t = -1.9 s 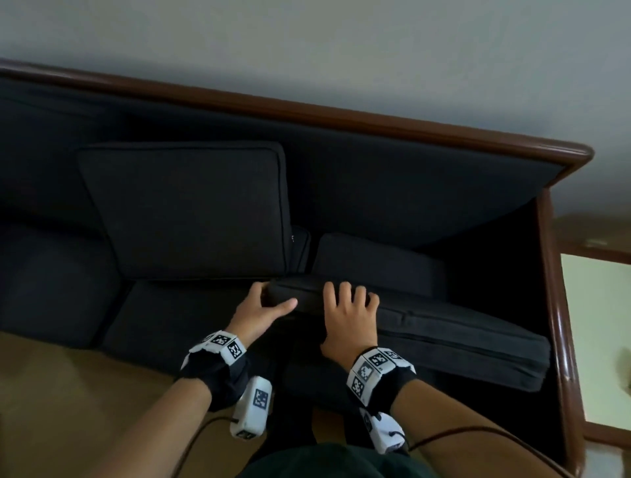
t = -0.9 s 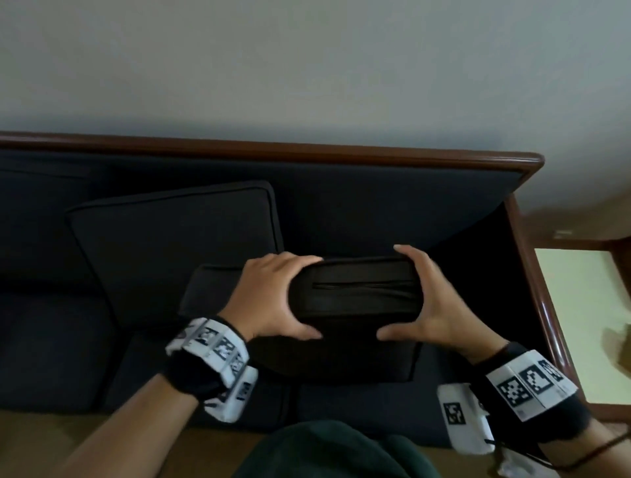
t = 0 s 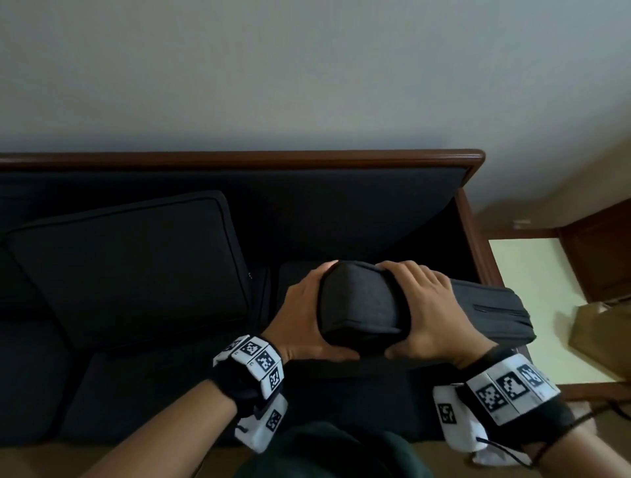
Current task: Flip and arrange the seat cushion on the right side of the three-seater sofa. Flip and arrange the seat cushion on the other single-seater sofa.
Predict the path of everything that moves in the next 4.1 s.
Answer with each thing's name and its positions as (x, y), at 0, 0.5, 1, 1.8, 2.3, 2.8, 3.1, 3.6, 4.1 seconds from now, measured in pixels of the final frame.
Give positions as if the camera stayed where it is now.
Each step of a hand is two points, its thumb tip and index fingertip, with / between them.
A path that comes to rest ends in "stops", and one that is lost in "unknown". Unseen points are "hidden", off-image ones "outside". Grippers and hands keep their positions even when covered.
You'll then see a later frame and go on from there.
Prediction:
dark grey square cushion: (385, 320) (377, 319) (357, 361) (374, 271) (361, 248) (361, 248) (361, 248) hidden hidden
left hand: (355, 355)/(336, 260) (352, 347)/(341, 269) (265, 315)/(248, 309) (322, 197)/(314, 192) (304, 329)/(303, 333) unknown
right hand: (381, 356)/(375, 267) (409, 354)/(418, 264) (474, 333)/(460, 325) (476, 268)/(472, 273) (453, 333)/(453, 341) unknown

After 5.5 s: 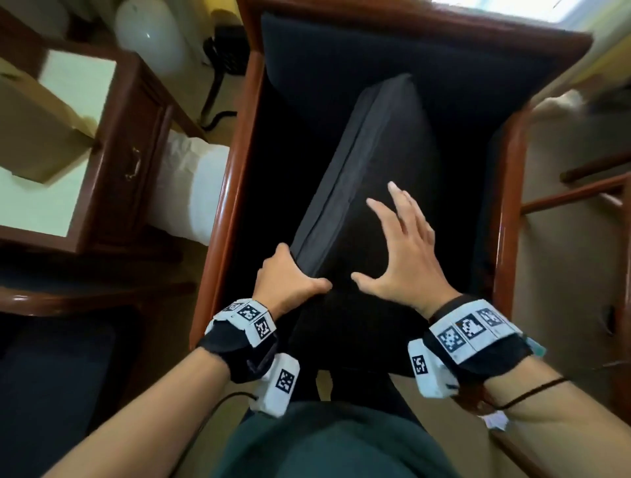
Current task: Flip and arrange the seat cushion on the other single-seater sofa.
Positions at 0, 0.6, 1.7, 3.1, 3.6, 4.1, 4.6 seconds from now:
dark grey square cushion: (365, 197) (409, 245) (380, 205) (387, 208) (493, 244) (499, 194) (402, 270)
left hand: (335, 283)/(299, 258) (292, 319)/(264, 243) (454, 181)/outside (321, 203)/(273, 57) (426, 263)/(459, 131) (440, 215)/(448, 66) (290, 197)/(272, 165)
right hand: (353, 277)/(367, 203) (367, 268)/(337, 216) (409, 242)/(437, 108) (496, 245)/(555, 147) (508, 273)/(615, 150) outside (566, 261)/(557, 255)

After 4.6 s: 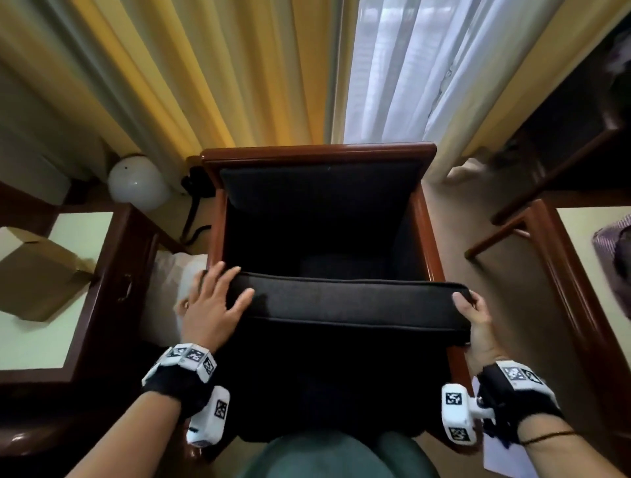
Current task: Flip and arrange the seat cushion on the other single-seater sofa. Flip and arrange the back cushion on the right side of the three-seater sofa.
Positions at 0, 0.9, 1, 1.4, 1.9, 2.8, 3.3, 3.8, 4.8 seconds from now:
dark grey square cushion: (347, 325) (327, 355) (329, 357) (328, 330) (324, 241) (322, 219) (321, 202) (329, 209) hidden
left hand: (251, 289)/(236, 268) (212, 306)/(220, 316) (211, 311)/(221, 319) (190, 289)/(205, 287) (192, 201)/(198, 200) (242, 187)/(230, 207) (226, 168)/(219, 196) unknown
right hand: (449, 292)/(452, 288) (450, 310)/(442, 323) (452, 318)/(445, 326) (466, 290)/(452, 287) (461, 187)/(452, 195) (403, 202)/(424, 212) (400, 168)/(420, 182) unknown

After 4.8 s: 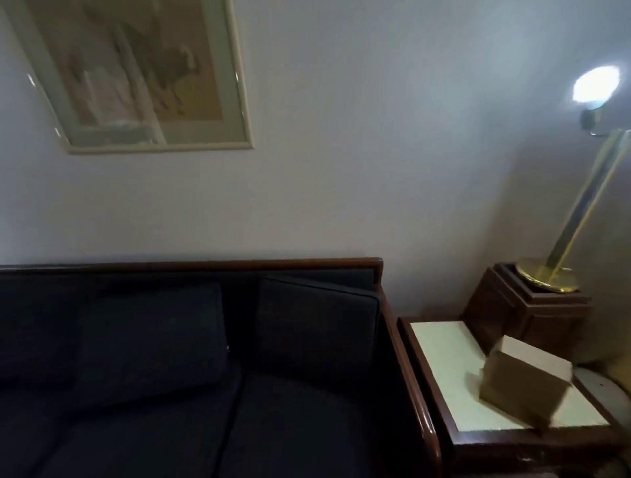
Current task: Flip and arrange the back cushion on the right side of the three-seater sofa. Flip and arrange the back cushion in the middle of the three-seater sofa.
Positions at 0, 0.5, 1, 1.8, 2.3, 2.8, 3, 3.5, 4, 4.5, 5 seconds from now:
dark grey square cushion: (317, 330) (317, 330) (317, 330) (302, 325) (317, 307) (310, 311) (309, 308) (312, 309) (306, 312) stops

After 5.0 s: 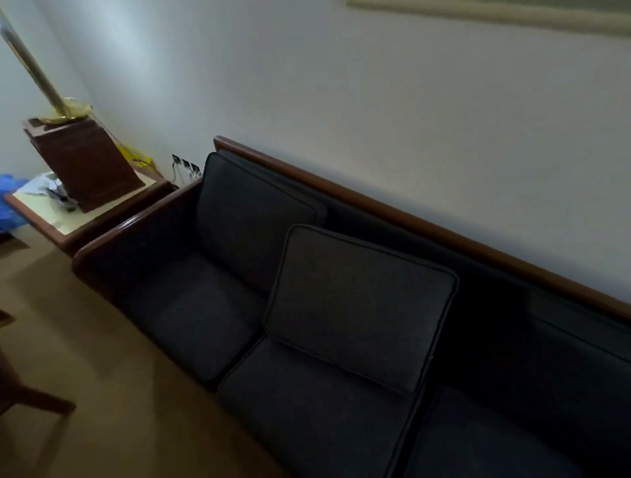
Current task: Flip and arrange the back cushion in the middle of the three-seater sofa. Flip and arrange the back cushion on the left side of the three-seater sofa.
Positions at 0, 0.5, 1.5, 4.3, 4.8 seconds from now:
dark grey square cushion: (357, 307) (357, 307) (397, 263) (351, 250) (351, 250)

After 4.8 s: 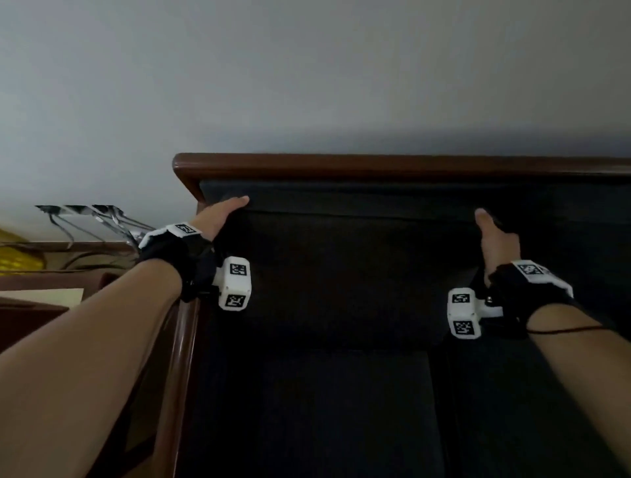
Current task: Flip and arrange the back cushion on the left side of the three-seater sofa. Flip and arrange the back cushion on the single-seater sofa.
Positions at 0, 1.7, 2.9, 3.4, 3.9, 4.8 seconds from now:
dark grey square cushion: (355, 271) (353, 258) hidden hidden hidden hidden

